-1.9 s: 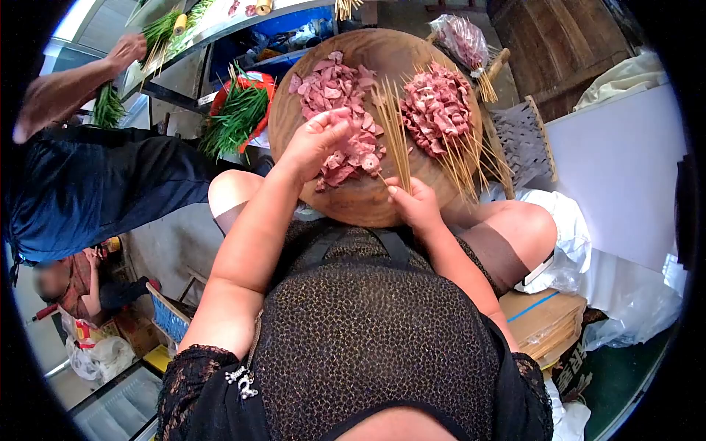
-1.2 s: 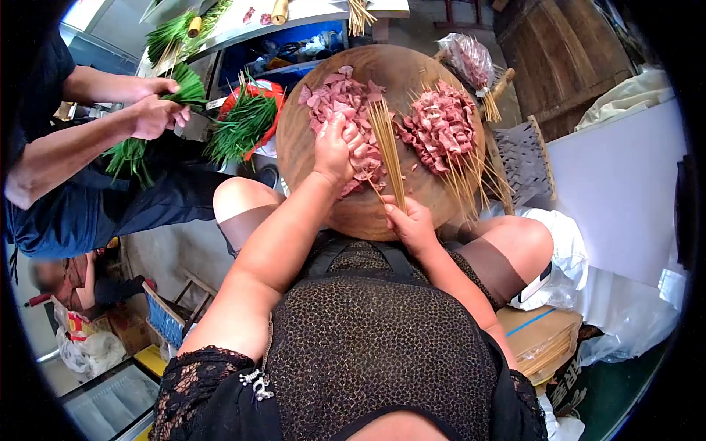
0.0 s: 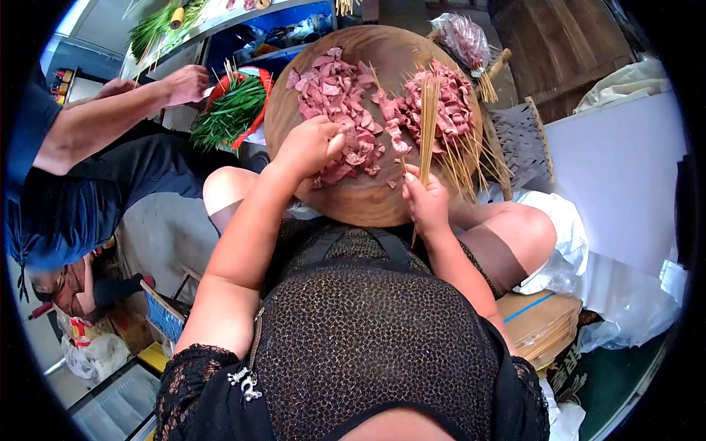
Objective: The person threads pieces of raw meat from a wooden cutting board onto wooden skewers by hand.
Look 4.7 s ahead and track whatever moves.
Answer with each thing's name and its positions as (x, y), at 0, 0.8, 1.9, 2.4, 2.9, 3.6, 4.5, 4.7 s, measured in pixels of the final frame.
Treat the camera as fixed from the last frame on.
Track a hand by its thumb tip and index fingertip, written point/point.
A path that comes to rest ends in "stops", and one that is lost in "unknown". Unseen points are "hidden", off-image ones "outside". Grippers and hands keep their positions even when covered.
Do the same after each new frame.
bundle of bare wooden skewers: (427, 138) (388, 143) (396, 141) (396, 139) (402, 141) (407, 139) (450, 131) (397, 124)
wooden skewer with meat: (389, 116) (350, 147) (358, 143) (358, 142) (364, 144) (374, 142) (388, 131) (389, 134)
piece of raw meat: (384, 104) (341, 136) (350, 134) (351, 133) (358, 135) hidden hidden hidden
piece of raw meat: (344, 130) (306, 94) (323, 96) (328, 93) (342, 101) (362, 121) (391, 102) (392, 104)
left hand: (344, 138)/(339, 136) (301, 94)/(312, 96) (316, 99)/(322, 93) (316, 91)/(328, 87) (332, 99)/(340, 93) (356, 112)/(361, 106) (375, 99)/(373, 94) (375, 101)/(373, 97)
right hand: (410, 176)/(405, 169) (391, 192)/(385, 186) (393, 189)/(389, 183) (393, 188)/(387, 181) (396, 189)/(390, 184) (402, 186)/(396, 178) (438, 164)/(431, 162) (396, 169)/(409, 164)

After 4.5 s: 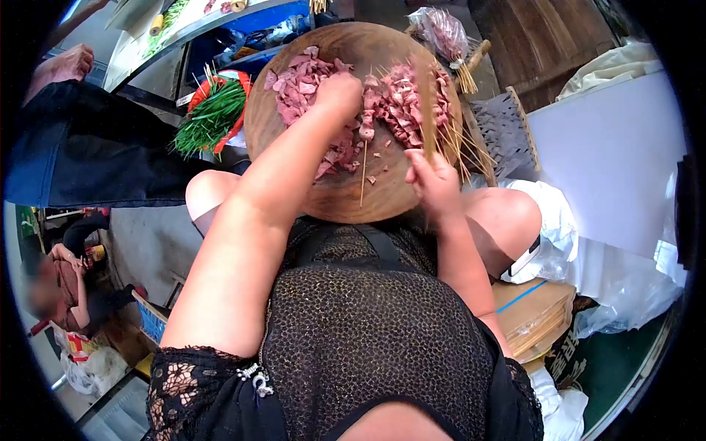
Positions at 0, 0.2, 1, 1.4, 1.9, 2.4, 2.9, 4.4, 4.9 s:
bundle of bare wooden skewers: (427, 121) (374, 118) (397, 129) (378, 128) (374, 137) (377, 136) (381, 137) (393, 134) (372, 141)
wooden skewer with meat: (366, 127) (367, 129) (387, 127) (395, 127) hidden hidden hidden hidden hidden
wooden skewer with meat: hidden hidden hidden hidden (345, 146) (339, 141) (342, 138) (356, 132) (333, 145)
piece of raw meat: hidden hidden (302, 101) (304, 95) (306, 100) (302, 101) (309, 101) (368, 150) (354, 164)
piece of raw meat: hidden hidden hidden hidden hidden hidden hidden (314, 132) (281, 105)
left hand: (352, 95)/(350, 90) (351, 96)/(350, 93) (294, 107)/(304, 97) (304, 107)/(305, 93) (299, 103)/(302, 95) (303, 105)/(307, 96) (303, 99)/(317, 96) (312, 136)/(316, 128) (287, 106)/(294, 103)
right hand: (416, 155)/(409, 154) (374, 163)/(388, 158) (415, 171)/(419, 162) (385, 165)/(384, 177) (367, 173)/(367, 168) (371, 173)/(370, 169) (374, 174)/(373, 168) (383, 165)/(381, 162) (369, 178)/(366, 175)

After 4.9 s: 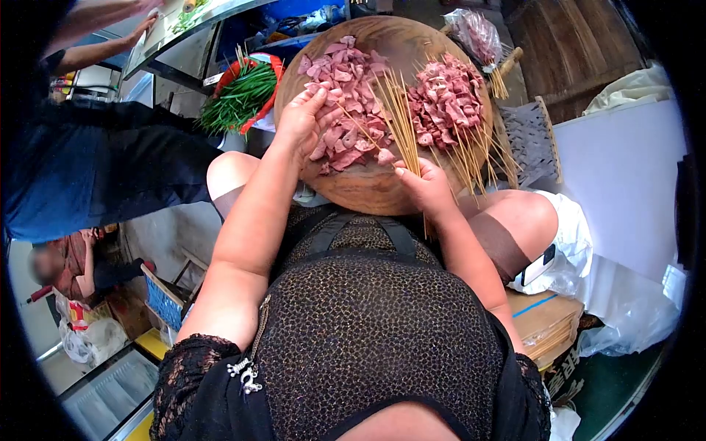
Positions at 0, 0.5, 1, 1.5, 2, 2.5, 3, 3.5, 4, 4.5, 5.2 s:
bundle of bare wooden skewers: (405, 135) (407, 135) (406, 133) (408, 130) (401, 125) (408, 120) (437, 127) (427, 134) (410, 133) stops
wooden skewer with meat: (366, 135) (369, 137) (372, 139) (376, 136) (373, 133) (367, 105) (398, 101) (384, 112) (368, 126) (359, 125) (365, 130)
piece of raw meat: (385, 155) (387, 158) (385, 157) (388, 154) (394, 146) (400, 137) (407, 128) (397, 135) (384, 147) stops
piece of raw meat: (317, 89) (328, 97) (356, 111) (357, 106) (354, 95) (373, 105) (401, 109) (389, 119) (373, 132) stops
piece of raw meat: hidden hidden hidden hidden hidden hidden (349, 130) (347, 113) (316, 77) (314, 72) (324, 84)
left hand: (322, 91)/(330, 89) (331, 96)/(338, 93) (345, 104)/(353, 101) (346, 97)/(358, 97) (343, 87)/(353, 84) (374, 101)/(379, 97) (350, 136)/(341, 127) (347, 118)/(348, 117) (323, 79)/(327, 83) (316, 76)/(322, 75) (323, 81)/(331, 79)
right hand: (399, 171)/(396, 168) (400, 172)/(398, 169) (399, 172)/(398, 168) (402, 168)/(401, 164) (398, 167)/(391, 161) (399, 163)/(394, 154) (421, 160)/(417, 150) (415, 164)/(410, 154) (406, 172)/(400, 163) stops

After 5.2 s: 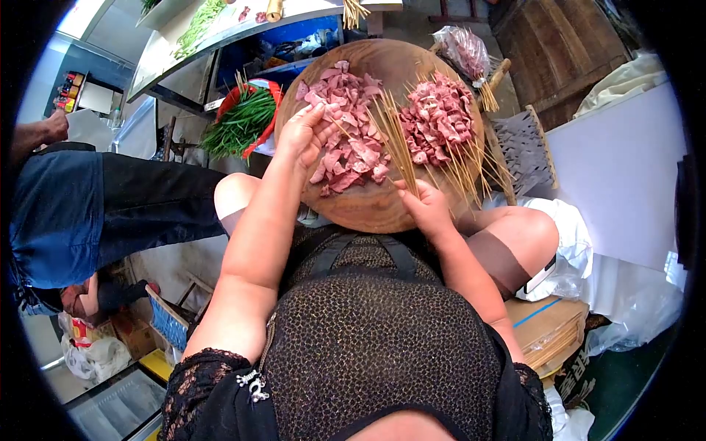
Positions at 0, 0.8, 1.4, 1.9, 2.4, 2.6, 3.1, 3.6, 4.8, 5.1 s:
bundle of bare wooden skewers: (399, 151) (403, 150) (443, 146) (428, 146) (401, 155) (399, 154) (401, 153) (403, 153) (409, 150) (408, 150)
wooden skewer with meat: (362, 151) (367, 146) (407, 122) (388, 129) (362, 151) (362, 152) (364, 151) (366, 150) (379, 149) (372, 143)
piece of raw meat: (379, 171) (382, 168) (416, 147) (401, 154) (379, 174) (379, 175) (380, 173) (381, 170) (384, 165) (384, 164)
piece of raw meat: (370, 158) (374, 155) (411, 132) (394, 139) (369, 160) (369, 161) (370, 159) (373, 158) hidden hidden
piece of raw meat: (321, 109) (352, 120) (402, 112) (385, 123) (358, 147) (358, 148) (361, 147) (364, 147) hidden hidden
piece of raw meat: hidden hidden (357, 132) (340, 123) (315, 110) (316, 106) (321, 109) (336, 113) (367, 126) (357, 111)
left hand: (320, 106)/(327, 104) (340, 107)/(350, 109) (360, 133)/(359, 128) (340, 125)/(341, 117) (315, 112)/(319, 103) (316, 113)/(321, 100) (321, 108)/(330, 104) (335, 110)/(342, 106) (360, 120)/(376, 126) (344, 105)/(357, 103)
right hand: (401, 193)/(396, 187) (402, 191)/(398, 185) (427, 174)/(424, 163) (417, 178)/(414, 170) (401, 194)/(396, 189) (401, 195)/(395, 190) (402, 194)/(396, 187) (400, 192)/(396, 186) stops

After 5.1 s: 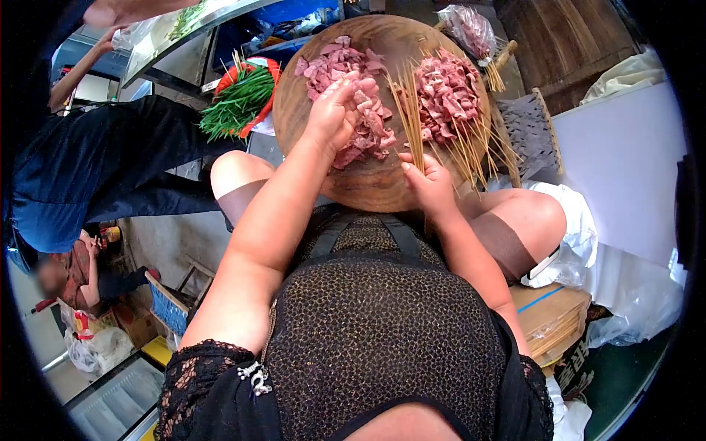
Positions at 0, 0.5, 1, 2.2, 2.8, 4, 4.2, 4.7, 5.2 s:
bundle of bare wooden skewers: (413, 126) (427, 125) (430, 122) (443, 115) (397, 126) (413, 130) (406, 131) (432, 124) (410, 128)
wooden skewer with meat: (374, 119) (392, 116) (396, 114) (413, 112) (415, 113) hidden hidden hidden hidden
wooden skewer with meat: hidden hidden hidden hidden (377, 126) (382, 138) (385, 146) (401, 117) (379, 129)
piece of raw meat: (387, 140) hidden hidden (424, 134) hidden hidden hidden hidden hidden
piece of raw meat: (359, 85) (387, 102) (391, 101) (403, 94) hidden hidden hidden hidden hidden
piece of raw meat: hidden hidden hidden (367, 141) (346, 95) (367, 107) (377, 129) (411, 138) (395, 148)
piece of raw meat: hidden hidden hidden hidden hidden hidden hidden (370, 127) (343, 101)
left hand: (345, 78)/(358, 76) (379, 99)/(393, 103) (393, 107)/(401, 105) (365, 142)/(361, 135) (339, 96)/(349, 90) (353, 99)/(373, 106) (369, 119)/(387, 128) (370, 130)/(367, 124) (339, 105)/(344, 101)
right hand: (404, 165)/(400, 158) (415, 160)/(410, 151) (418, 157)/(413, 150) (440, 155)/(430, 148) (403, 167)/(396, 172) (407, 168)/(405, 164) (402, 171)/(401, 166) (419, 156)/(420, 155) (406, 164)/(407, 162)

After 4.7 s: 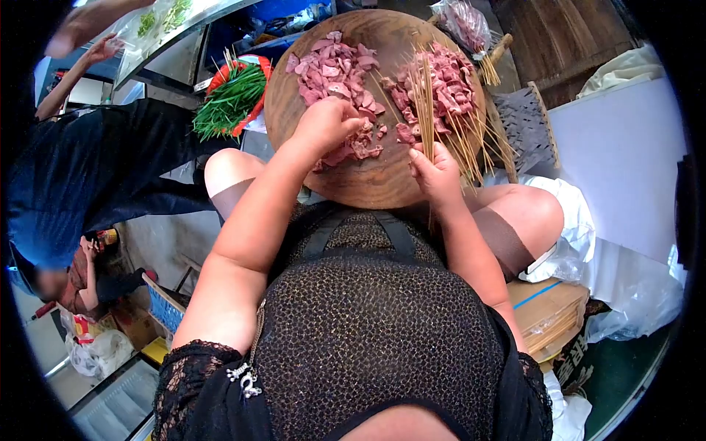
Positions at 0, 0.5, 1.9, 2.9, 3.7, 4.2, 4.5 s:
bundle of bare wooden skewers: (426, 119) (403, 123) (402, 125) (407, 123) (411, 121) (396, 123) (424, 114)
wooden skewer with meat: (394, 112) (371, 125) (370, 131) (377, 126) (383, 124) (368, 121) (394, 101)
piece of raw meat: (404, 133) (387, 144) (388, 150) (391, 144) (392, 138) (405, 131) (412, 127)
piece of raw meat: (362, 123) (334, 97) (353, 97) (362, 95) (378, 109) (363, 107) (398, 106)
left hand: (362, 126)/(359, 120) (330, 101)/(335, 97) (349, 95)/(356, 92) (348, 89)/(358, 85) (371, 101)/(383, 106) (356, 97)/(365, 94) (352, 76)/(354, 68)
right hand: (413, 152)/(414, 150) (399, 160)/(400, 158) (400, 166)/(402, 163) (401, 160)/(403, 159) (401, 154)/(399, 151) (392, 162)/(388, 157) (413, 149)/(407, 143)

